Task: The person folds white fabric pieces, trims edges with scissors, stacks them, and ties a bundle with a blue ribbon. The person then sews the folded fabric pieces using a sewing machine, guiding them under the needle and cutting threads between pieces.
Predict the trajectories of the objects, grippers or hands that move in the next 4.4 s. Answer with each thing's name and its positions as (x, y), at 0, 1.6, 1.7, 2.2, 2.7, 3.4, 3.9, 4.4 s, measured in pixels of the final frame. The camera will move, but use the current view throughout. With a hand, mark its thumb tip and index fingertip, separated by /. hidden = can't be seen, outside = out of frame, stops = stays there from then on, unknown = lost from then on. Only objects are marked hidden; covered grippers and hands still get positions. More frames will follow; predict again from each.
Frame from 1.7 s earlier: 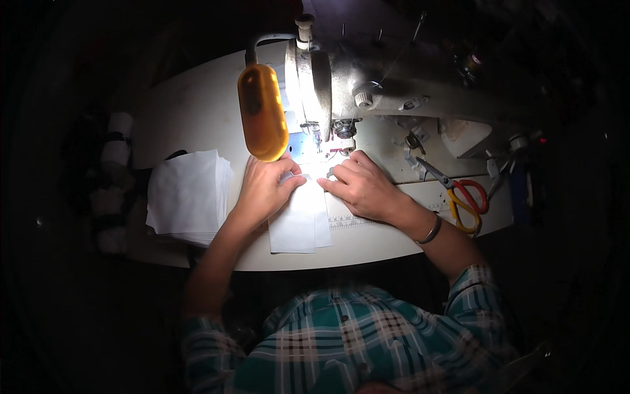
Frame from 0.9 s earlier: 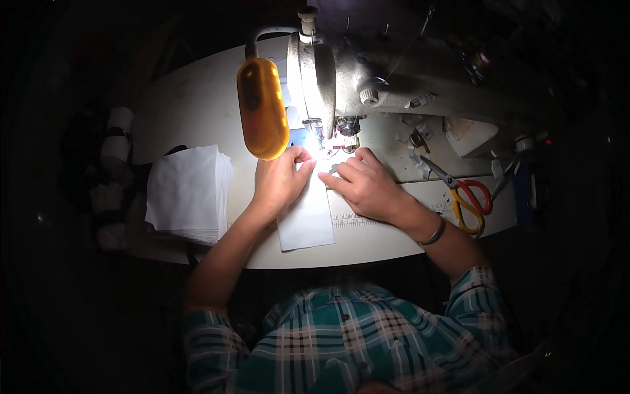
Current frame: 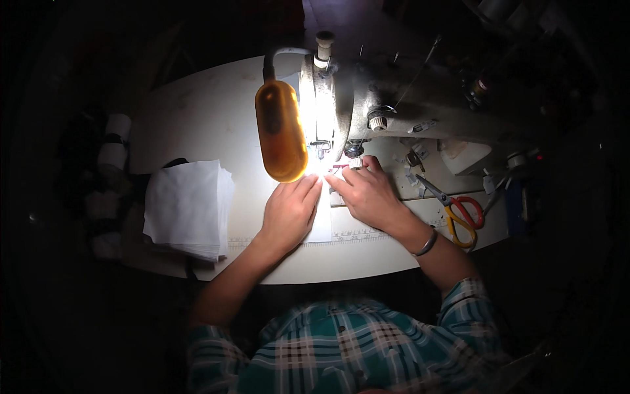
white fabric piece: (315, 200) (310, 175) (309, 172) (308, 158) (306, 150) (296, 134) (286, 116) (297, 97)
left hand: (315, 197)/(320, 181) (315, 229)/(325, 211) (316, 223)/(325, 206) (315, 204)/(323, 191) (311, 191)/(317, 177) (307, 174)/(314, 159) (301, 153)/(313, 139) (319, 128)/(319, 104)
right hand: (344, 186)/(328, 177) (345, 202)/(330, 195) (346, 200)/(330, 194) (347, 196)/(330, 189) (348, 186)/(329, 176) (355, 187)/(341, 177) (447, 217)/(444, 199) (467, 235)/(467, 207)

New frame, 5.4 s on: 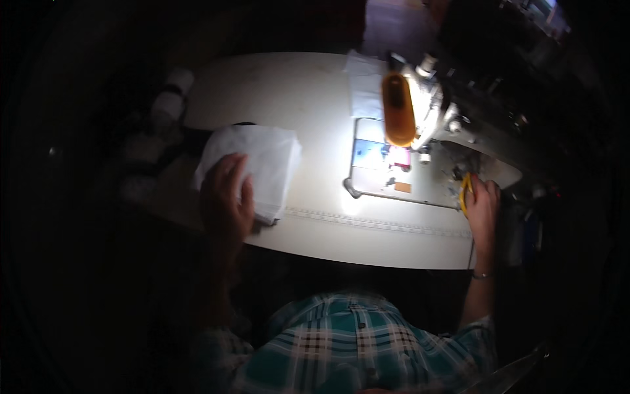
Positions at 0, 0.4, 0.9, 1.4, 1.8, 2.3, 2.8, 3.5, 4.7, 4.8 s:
white fabric piece: (250, 165) (248, 166) (244, 162) (365, 204) (367, 207) (358, 205) (360, 209) (368, 194) (366, 174) (366, 175)
left hand: (251, 180)/(243, 159) (203, 171)/(200, 167) (244, 155)/(227, 146) (337, 179)/(333, 166) (353, 177)/(351, 162) (360, 170)/(356, 168) (365, 172)/(359, 170) (369, 192)/(376, 178) (370, 206)/(376, 198) (369, 211)/(375, 203)
right hand: (471, 192)/(475, 176) (446, 203)/(447, 189) (419, 212)/(417, 201) (394, 184)/(388, 177) (398, 195)/(386, 186) (388, 199)/(377, 188) (390, 201)/(379, 190) (391, 188)/(380, 176) stops

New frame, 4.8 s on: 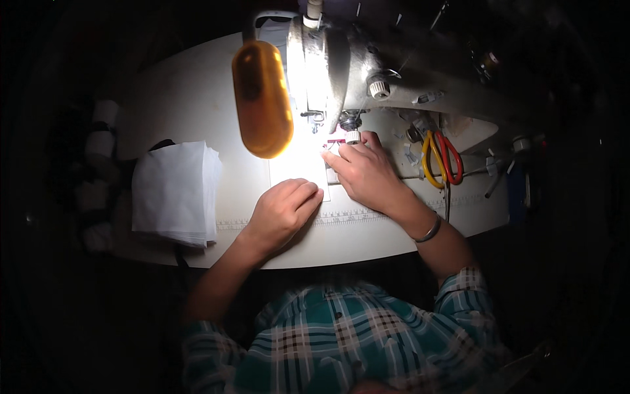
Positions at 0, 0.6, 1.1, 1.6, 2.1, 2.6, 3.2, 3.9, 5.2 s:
white fabric piece: (298, 164) (300, 149) (301, 135) (301, 125) (293, 121) (280, 102) (287, 75) (277, 53) (277, 53)
white fabric piece: (169, 188) (169, 188) (169, 188) (169, 188) (169, 188) (169, 188) (169, 188) (180, 185) (244, 190)
left hand: (314, 201)/(319, 191) (311, 199)/(318, 187) (308, 185)/(316, 170) (304, 172)/(310, 158) (302, 161)/(307, 144) (302, 149)/(309, 137) (308, 112)/(311, 93) (143, 204)/(136, 199) (239, 187)/(238, 179)
right hand: (341, 167)/(326, 156) (340, 172)/(323, 160) (343, 171)/(325, 163) (341, 167)/(323, 155) (341, 166)/(322, 150) (344, 167)/(327, 154) (344, 169)/(331, 162) (337, 185)/(323, 179) (336, 181)/(325, 175)

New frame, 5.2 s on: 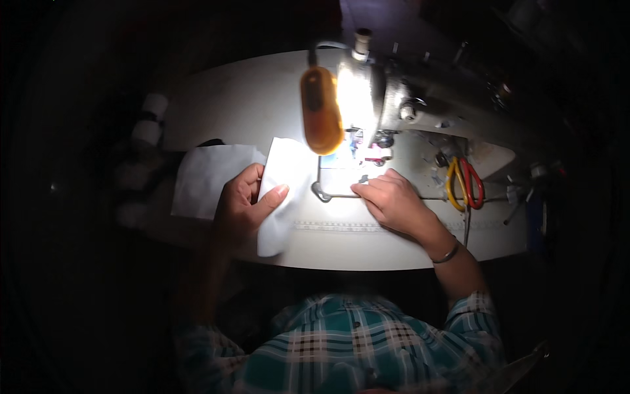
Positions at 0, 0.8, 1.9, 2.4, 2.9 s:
white fabric piece: (285, 192) (324, 208) (331, 209) (341, 192) (341, 187)
left hand: (282, 188)/(281, 182) (337, 178)/(335, 173) (339, 186)/(342, 176) (339, 185)/(349, 167) (341, 180)/(346, 167)
right hand: (367, 196)/(358, 189) (367, 196)/(356, 194) (367, 195)/(351, 186) (372, 181)/(356, 169) (372, 182)/(359, 168)

